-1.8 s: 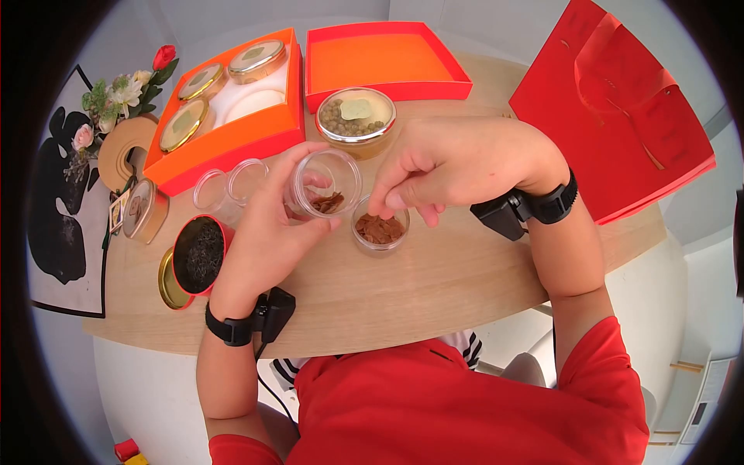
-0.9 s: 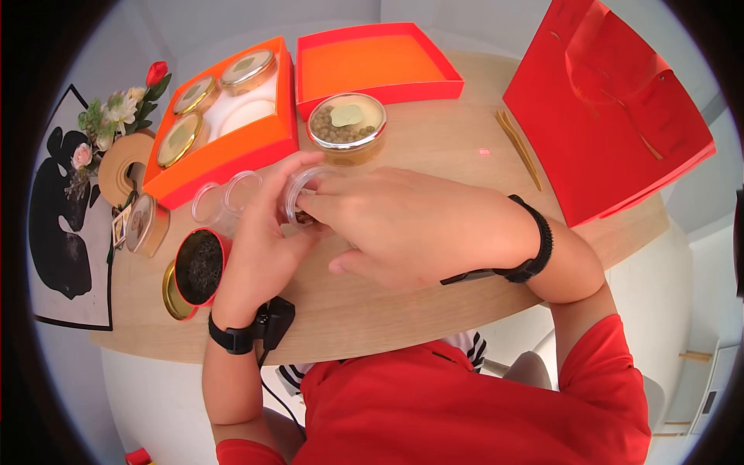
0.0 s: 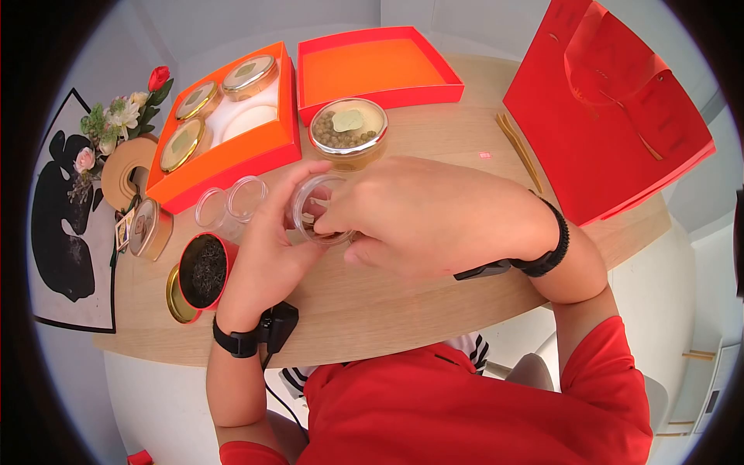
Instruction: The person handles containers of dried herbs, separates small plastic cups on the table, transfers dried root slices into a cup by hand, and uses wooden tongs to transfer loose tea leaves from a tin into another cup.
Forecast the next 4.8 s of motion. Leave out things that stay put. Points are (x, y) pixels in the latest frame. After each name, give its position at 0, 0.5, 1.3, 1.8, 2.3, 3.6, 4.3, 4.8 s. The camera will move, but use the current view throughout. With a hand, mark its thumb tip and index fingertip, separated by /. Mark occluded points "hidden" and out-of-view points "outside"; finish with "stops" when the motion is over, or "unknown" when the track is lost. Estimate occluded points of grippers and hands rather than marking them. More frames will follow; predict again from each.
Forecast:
brown dried root slice: hidden hidden (321, 230) (362, 205) (367, 214) hidden hidden hidden
right hand: (363, 253)/(352, 238) (353, 241)/(337, 232) (343, 228)/(330, 221) (372, 206)/(363, 198) (383, 207)/(375, 202) (377, 230)/(348, 226) (375, 232)/(344, 231) (369, 233)/(340, 227)

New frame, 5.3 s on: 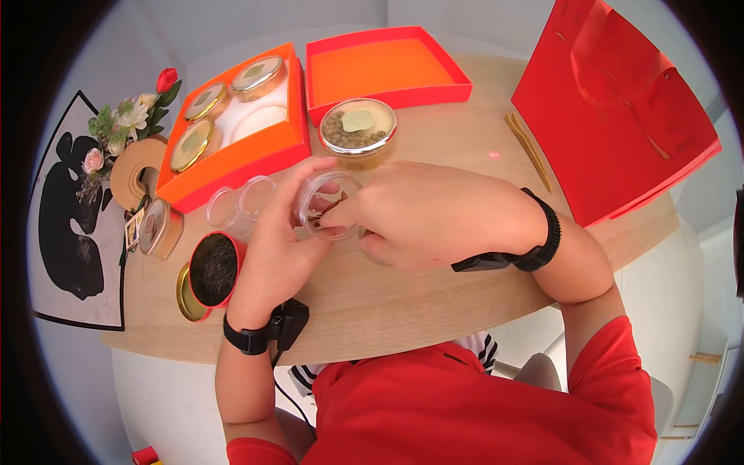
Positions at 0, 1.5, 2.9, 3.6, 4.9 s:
clear plastic jar of dried root slices: (327, 205) (327, 203) (326, 203) (326, 207) (250, 205)
left hand: (342, 229)/(333, 159) (340, 232)/(327, 159) (339, 232)/(327, 158) (328, 232)/(329, 163) (240, 226)/(245, 152)
right hand: (377, 233)/(348, 231) (372, 232)/(349, 219) (376, 235)/(351, 226) (384, 216)/(363, 211) (308, 223)/(284, 217)

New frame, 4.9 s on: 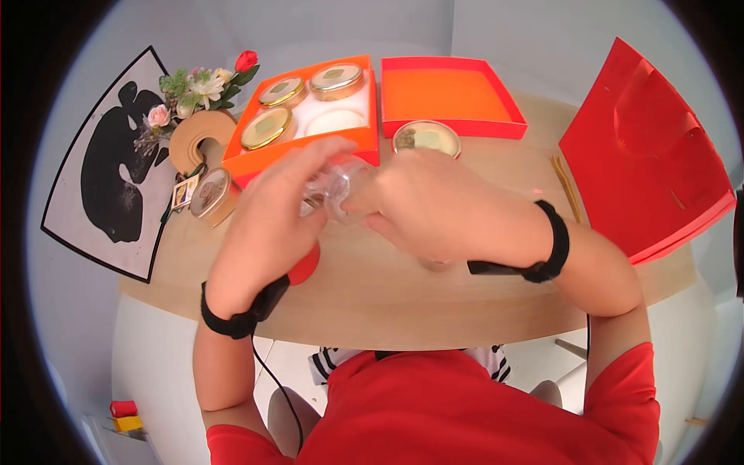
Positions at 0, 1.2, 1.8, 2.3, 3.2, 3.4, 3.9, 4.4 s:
clear plastic jar of dried root slices: (337, 191) (247, 206) (251, 208) (259, 208) (240, 205) (268, 208) (405, 176) (407, 173)
left hand: (321, 207)/(344, 145) (239, 222)/(240, 172) (239, 224)/(244, 176) (254, 226)/(252, 179) (249, 227)/(237, 169) (282, 233)/(263, 163) (418, 211)/(422, 137) (413, 200)/(421, 141)
right hand: (383, 217)/(362, 208) (287, 239)/(263, 218) (295, 231)/(279, 211) (292, 237)/(264, 224) (306, 231)/(290, 219) (361, 223)/(371, 216) (460, 225)/(435, 200) (439, 218)/(417, 193)

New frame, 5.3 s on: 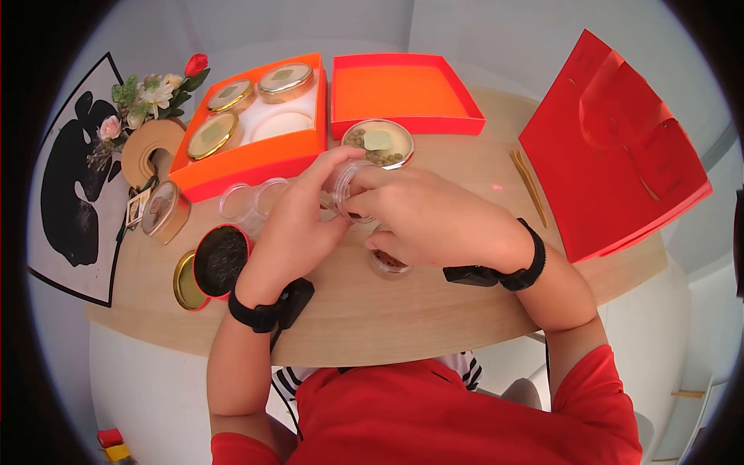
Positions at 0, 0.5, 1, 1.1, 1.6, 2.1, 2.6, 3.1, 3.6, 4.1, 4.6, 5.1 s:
brown dried root slice: hidden hidden hidden hidden (371, 215) (378, 201) (398, 215) (396, 234) hidden hidden hidden hidden
right hand: (381, 236)/(356, 215) (380, 233)/(373, 218) (380, 234)/(365, 220) (383, 232)/(367, 219) (391, 220)/(371, 209) (386, 206)/(367, 198) (411, 212)/(398, 206) (412, 226)/(395, 228) (411, 227)/(393, 224) (387, 238)/(353, 207) (391, 230)/(356, 207) (392, 229)/(356, 209)

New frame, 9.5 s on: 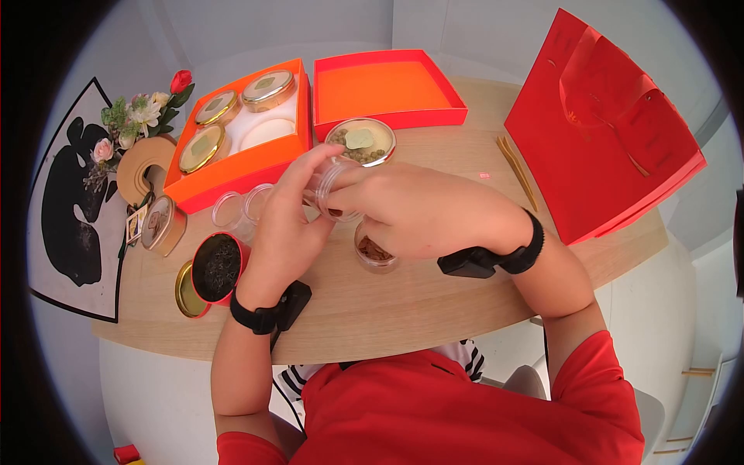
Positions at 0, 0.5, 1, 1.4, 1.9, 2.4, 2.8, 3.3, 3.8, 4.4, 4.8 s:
right hand: (381, 222)/(340, 212) (390, 230)/(363, 216) (401, 220)/(369, 222) (380, 228)/(361, 209) (384, 227)/(357, 205) (388, 211)/(348, 211) (400, 218)/(375, 215) (401, 214)/(363, 204) (386, 237)/(369, 222) (405, 220)/(373, 215) (407, 213)/(370, 211)

